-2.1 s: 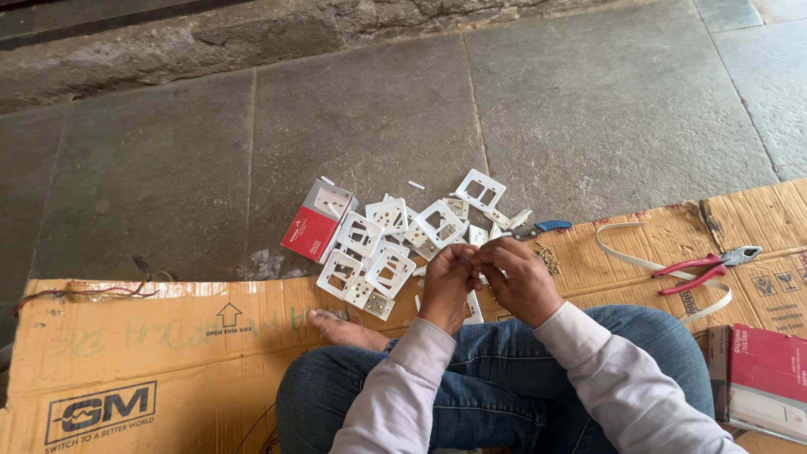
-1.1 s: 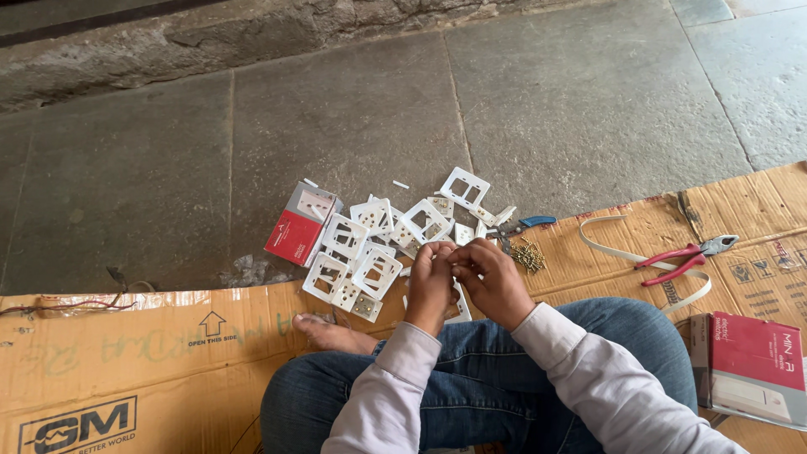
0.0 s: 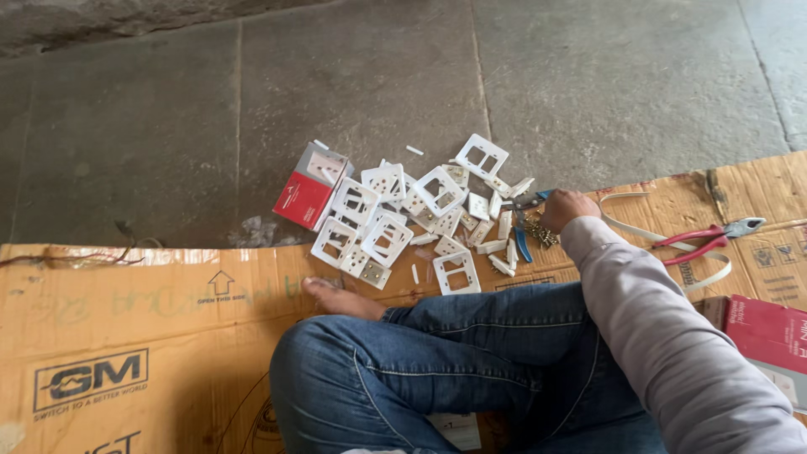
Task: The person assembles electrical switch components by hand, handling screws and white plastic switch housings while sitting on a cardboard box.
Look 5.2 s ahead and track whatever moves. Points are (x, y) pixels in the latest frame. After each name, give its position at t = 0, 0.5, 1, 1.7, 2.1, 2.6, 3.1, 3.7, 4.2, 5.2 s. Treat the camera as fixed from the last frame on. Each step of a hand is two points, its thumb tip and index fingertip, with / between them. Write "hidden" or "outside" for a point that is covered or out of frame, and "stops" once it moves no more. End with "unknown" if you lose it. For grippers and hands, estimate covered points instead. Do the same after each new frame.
white plastic switch plate frame: (456, 274) (452, 276) (446, 210) (387, 195) (380, 200) (388, 201) (420, 222) (437, 239) (446, 253) (443, 228)
white socket module: (450, 250) (450, 250) (450, 250) (450, 250) (450, 250) (430, 261) (451, 224) (482, 235) (464, 226) (464, 223)
left hand: (532, 398)/(559, 401) (398, 198)/(405, 196) (426, 200)/(443, 211) (389, 187)/(397, 193) (403, 192)/(404, 188) (402, 195)/(409, 193) (433, 202)/(442, 198) (440, 210)/(447, 218) (448, 213)/(465, 222) (451, 215)/(452, 196)
right hand: (548, 217)/(552, 213) (459, 257)/(453, 235) (460, 238)/(465, 219) (481, 215)/(482, 215) (499, 197)/(495, 197) (445, 263)/(445, 239) (481, 223)/(477, 218) (499, 212)/(490, 216) (470, 230)/(471, 203) (483, 217)/(489, 215)

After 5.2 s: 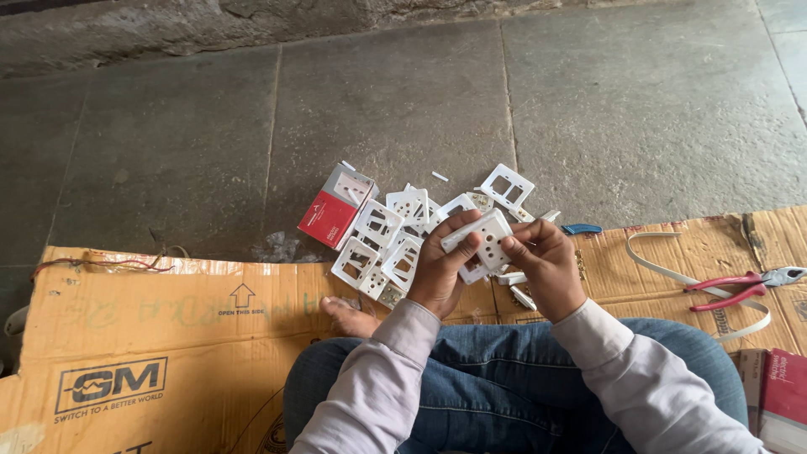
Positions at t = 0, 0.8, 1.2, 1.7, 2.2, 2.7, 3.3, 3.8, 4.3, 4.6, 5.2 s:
white plastic switch plate frame: (479, 245) (486, 223) (481, 231) (459, 218) (469, 221) (497, 231) (492, 233) (489, 235) (482, 234) stops
white socket module: (492, 243) (501, 226) (493, 228) (465, 214) (475, 217) (510, 221) (505, 225) (500, 232) (487, 231) stops
small white rocker switch module: (511, 277) (511, 277) (511, 277) (499, 276) (494, 260) (486, 235) (477, 234) (473, 233) stops
left hand: (474, 235)/(476, 217) (490, 241)/(473, 219) (493, 242)/(484, 216) (470, 229)/(454, 196) (432, 209)/(454, 194) (466, 222)/(485, 205) (492, 240)/(481, 207) (482, 238)/(482, 212) stops
right hand: (507, 240)/(512, 239) (516, 221)/(509, 218) (511, 218)/(502, 214) (508, 277)/(506, 270) (507, 269)/(500, 258) (492, 244)/(504, 230) (498, 244)/(506, 239) (572, 235)/(571, 232) (554, 271)/(551, 253) (564, 252)/(557, 253) (578, 216)/(569, 221)

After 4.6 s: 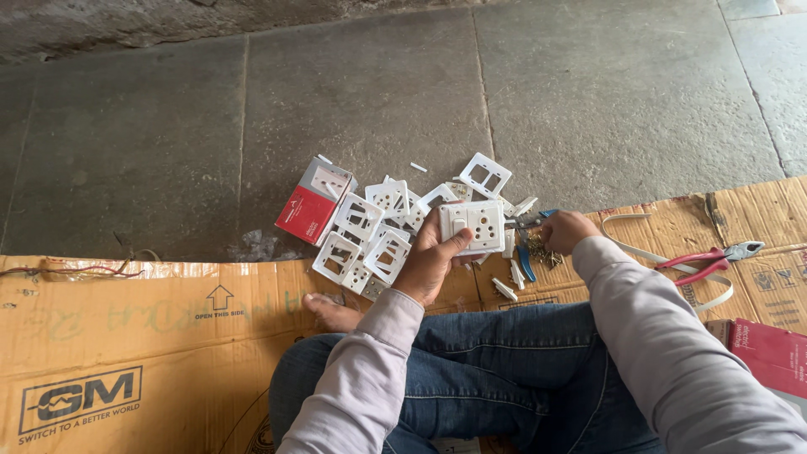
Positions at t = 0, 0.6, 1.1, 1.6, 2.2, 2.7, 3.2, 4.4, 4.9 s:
white plastic switch plate frame: (473, 228) (474, 230) (477, 231) (480, 233) (484, 239) (486, 243) (485, 243) (488, 251) (481, 244)
white socket module: (484, 227) (487, 229) (490, 230) (492, 233) (496, 239) (500, 248) (498, 245) (501, 253) (494, 246)
small white rocker switch module: (458, 227) (461, 229) (463, 229) (466, 231) (470, 237) (473, 239) (473, 239) (474, 246) (469, 241)
left hand: (468, 231)/(467, 206) (470, 232)/(469, 207) (474, 235)/(470, 206) (477, 237)/(474, 209) (488, 245)/(478, 218) (492, 249)/(481, 224) (492, 248)/(481, 222) (493, 256)/(482, 228) (485, 249)/(474, 222)
right hand: (552, 240)/(545, 242) (565, 204)/(557, 210) (551, 236)/(541, 231) (549, 225)/(546, 228) (518, 213)/(517, 213) (503, 232)/(503, 225) (503, 237)/(502, 227) (507, 235)/(504, 233) (514, 219)/(507, 215)

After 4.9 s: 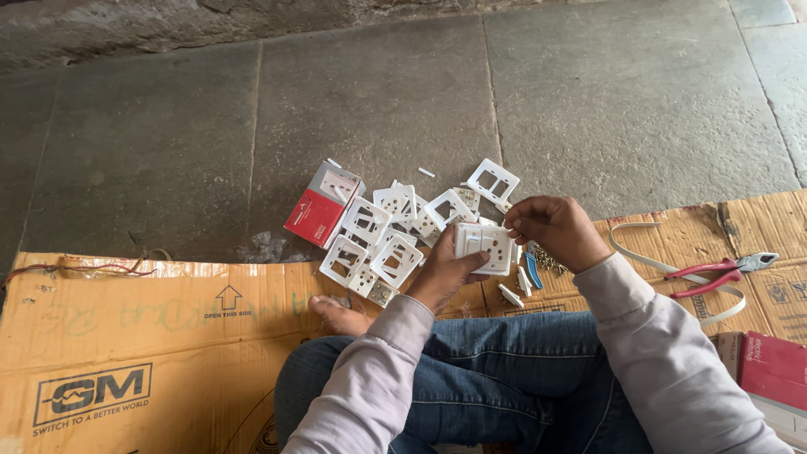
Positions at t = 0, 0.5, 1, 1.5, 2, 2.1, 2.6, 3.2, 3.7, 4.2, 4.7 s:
left hand: (486, 253)/(476, 226) (480, 252)/(472, 224) (481, 252)/(475, 222) (478, 252)/(471, 222) (479, 253)/(472, 223) (479, 252)/(473, 224) (479, 252)/(471, 223) (478, 254)/(471, 223) (483, 255)/(474, 225) (486, 261)/(479, 234) (496, 260)/(490, 239)
right hand: (516, 224)/(509, 220) (561, 242)/(557, 245) (549, 238)/(553, 235) (551, 249)/(557, 250) (544, 241)/(546, 243) (541, 248)/(549, 243) (552, 244)/(559, 245) (560, 249)/(562, 246) (504, 234)/(502, 227) (495, 248)/(501, 239) (499, 228)/(492, 223)

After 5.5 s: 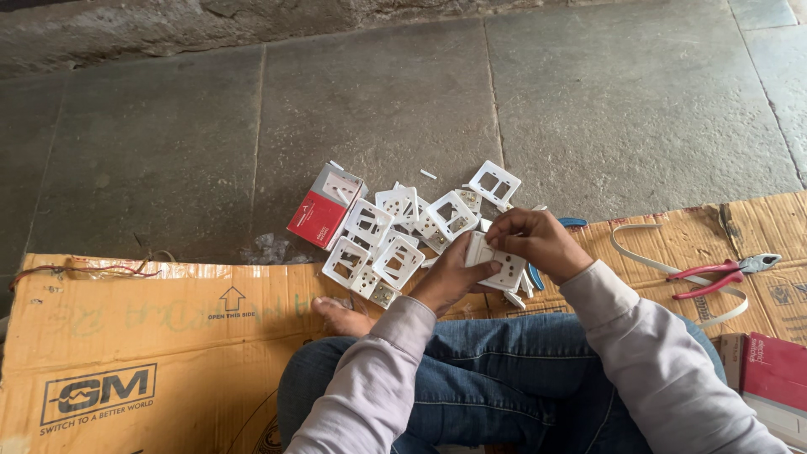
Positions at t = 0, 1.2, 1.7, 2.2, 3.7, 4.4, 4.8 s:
white plastic switch plate frame: (496, 261) (480, 244) (475, 239) (482, 239) (471, 233) (475, 234) (477, 237)
white socket module: (507, 266) (491, 243) (486, 237) (494, 233) (482, 229) (486, 230) (488, 234)
small white rocker switch module: (482, 255) (466, 240) (459, 237) (467, 238) (456, 233) stops
left hand: (499, 264)/(494, 243) (478, 245)/(477, 223) (472, 239)/(469, 219) (485, 246)/(475, 219) (469, 240)/(462, 213) (463, 228)/(462, 212) (467, 230)/(466, 216)
right hand: (494, 247)/(490, 240) (571, 261)/(571, 257) (544, 221)/(538, 220) (499, 263)/(496, 255) (538, 269)/(551, 263) (536, 231)/(537, 231) (513, 252)/(510, 247)

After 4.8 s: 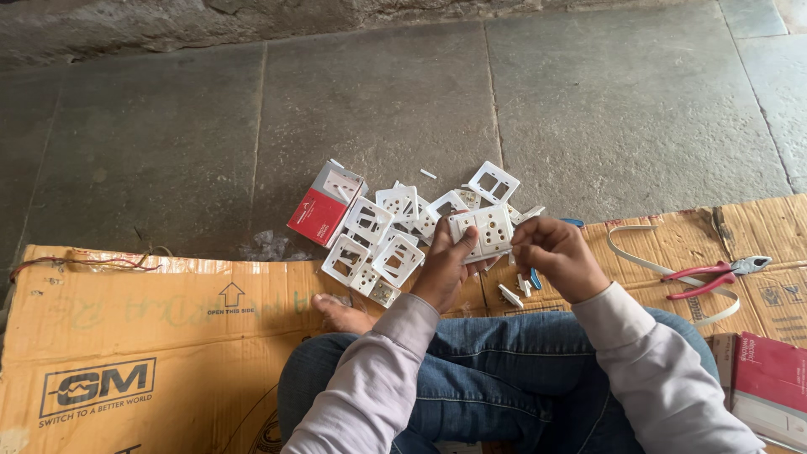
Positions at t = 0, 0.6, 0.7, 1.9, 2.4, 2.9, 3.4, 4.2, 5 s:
white plastic switch plate frame: (482, 233) (484, 231) (485, 230) (494, 233) (501, 245) (509, 256) (481, 234) (459, 227) (465, 230)
white socket module: (493, 231) (497, 225) (496, 224) (505, 231) (511, 243) (515, 245) (490, 229) (465, 220) (471, 223)
small white rocker switch module: (465, 232) (469, 227) (470, 226) (478, 236) (484, 252) hidden hidden (451, 243) (455, 246)
left hand: (472, 226)/(471, 213) (476, 230)/(473, 216) (477, 231)/(473, 216) (489, 249)/(487, 217) (511, 278)/(474, 199) (537, 298)/(541, 234) (491, 244)/(483, 211) (432, 217)/(457, 206) (439, 220)/(460, 209)
right hand: (518, 249)/(514, 244) (486, 257)/(487, 249) (485, 258)/(488, 251) (527, 225)/(516, 214) (529, 228)/(514, 217) (535, 225)/(514, 223) (527, 224)/(513, 234) (584, 247)/(581, 247) (575, 254)/(575, 253)

